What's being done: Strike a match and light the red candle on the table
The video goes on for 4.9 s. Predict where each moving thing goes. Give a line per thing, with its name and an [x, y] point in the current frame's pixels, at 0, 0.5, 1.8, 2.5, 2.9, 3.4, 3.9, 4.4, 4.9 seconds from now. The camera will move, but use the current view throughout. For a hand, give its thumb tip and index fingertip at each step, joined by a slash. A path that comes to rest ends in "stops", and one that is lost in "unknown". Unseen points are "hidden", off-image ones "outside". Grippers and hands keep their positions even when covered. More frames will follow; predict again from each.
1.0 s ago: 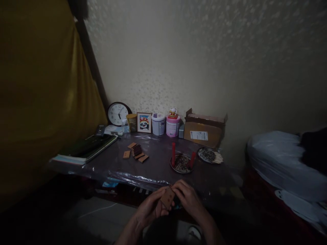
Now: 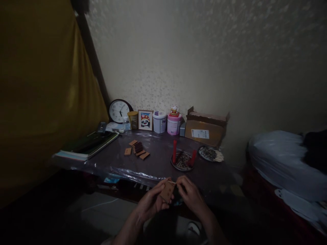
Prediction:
small brown matchbox: [168, 191] [167, 189] [166, 188] [164, 180] [164, 180] [165, 181] stops
wooden matchstick: [173, 182] [178, 179] [181, 177] [171, 185] [169, 188] hidden hidden hidden [177, 181]
left hand: [164, 185]/[170, 179] [163, 185]/[168, 176] [163, 184]/[167, 175] [159, 179]/[161, 169] [159, 176]/[160, 167] [160, 178]/[163, 173] [161, 177]/[163, 174] [166, 184]/[165, 173] [166, 184]/[166, 178]
right hand: [179, 184]/[176, 187] [180, 180]/[178, 183] [178, 180]/[180, 183] [173, 187]/[173, 189] [171, 190]/[170, 193] [172, 188]/[172, 191] [172, 187]/[173, 189] [172, 186]/[174, 189] [178, 180]/[179, 181]

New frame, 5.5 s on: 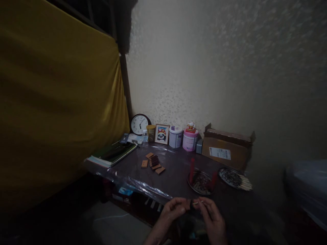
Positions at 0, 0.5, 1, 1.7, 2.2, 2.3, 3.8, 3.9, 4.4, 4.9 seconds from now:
small brown matchbox: [185, 205] [187, 205] [186, 205] [187, 203] [186, 203] [186, 203] [186, 199] [186, 199] [184, 210] [183, 216]
left hand: [185, 209]/[186, 202] [183, 209]/[184, 201] [182, 208]/[183, 202] [182, 208]/[183, 201] [182, 207]/[184, 200] [182, 207]/[183, 200] [181, 202]/[182, 199] [181, 201]/[181, 199] [179, 213]/[181, 208] [177, 220]/[179, 214]
right hand: [199, 203]/[199, 200] [201, 201]/[199, 200] [200, 202]/[198, 203] [197, 204]/[195, 204] [196, 205]/[194, 205] [196, 205]/[194, 205] [195, 202]/[191, 200] [196, 203]/[190, 201] unknown

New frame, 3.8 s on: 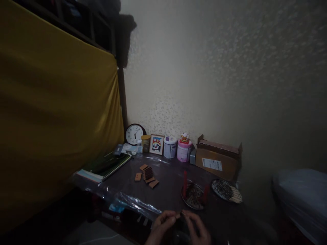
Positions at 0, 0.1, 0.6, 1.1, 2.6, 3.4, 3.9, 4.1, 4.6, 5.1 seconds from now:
small brown matchbox: [178, 216] [177, 216] [175, 228] [174, 235] [172, 238] [171, 233] [152, 237] stops
wooden matchstick: hidden hidden hidden hidden [185, 229] [192, 220] [198, 213] [197, 212] [194, 210] [194, 205]
left hand: [173, 219]/[174, 216] [173, 218]/[173, 216] [170, 232]/[173, 226] [168, 241]/[170, 233] [170, 238]/[172, 234] [165, 237]/[167, 230] [148, 236]/[150, 228] [146, 237]/[148, 228] [146, 238]/[149, 231] [145, 238]/[148, 231]

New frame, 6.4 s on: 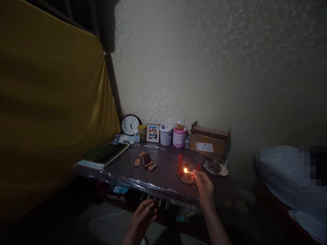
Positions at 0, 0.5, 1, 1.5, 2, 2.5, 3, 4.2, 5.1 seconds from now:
wooden matchstick: [189, 172] [189, 171] [189, 167] [186, 160] [185, 155] stops
right hand: [194, 173]/[194, 172] [193, 172]/[194, 172] [193, 169]/[193, 169] [191, 162]/[191, 162] [190, 156]/[189, 157] [188, 155]/[189, 157] stops

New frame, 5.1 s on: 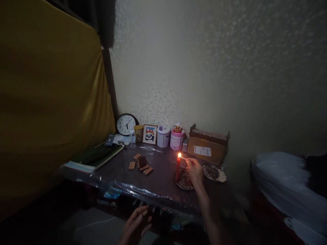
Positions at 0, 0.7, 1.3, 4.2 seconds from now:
small brown matchbox: [147, 213] [147, 212] [146, 214] [168, 201]
wooden matchstick: [183, 159] [193, 164] [221, 171] hidden
right hand: [187, 158]/[186, 161] [195, 164]/[192, 172] [214, 174]/[210, 181] [176, 200]/[173, 204]

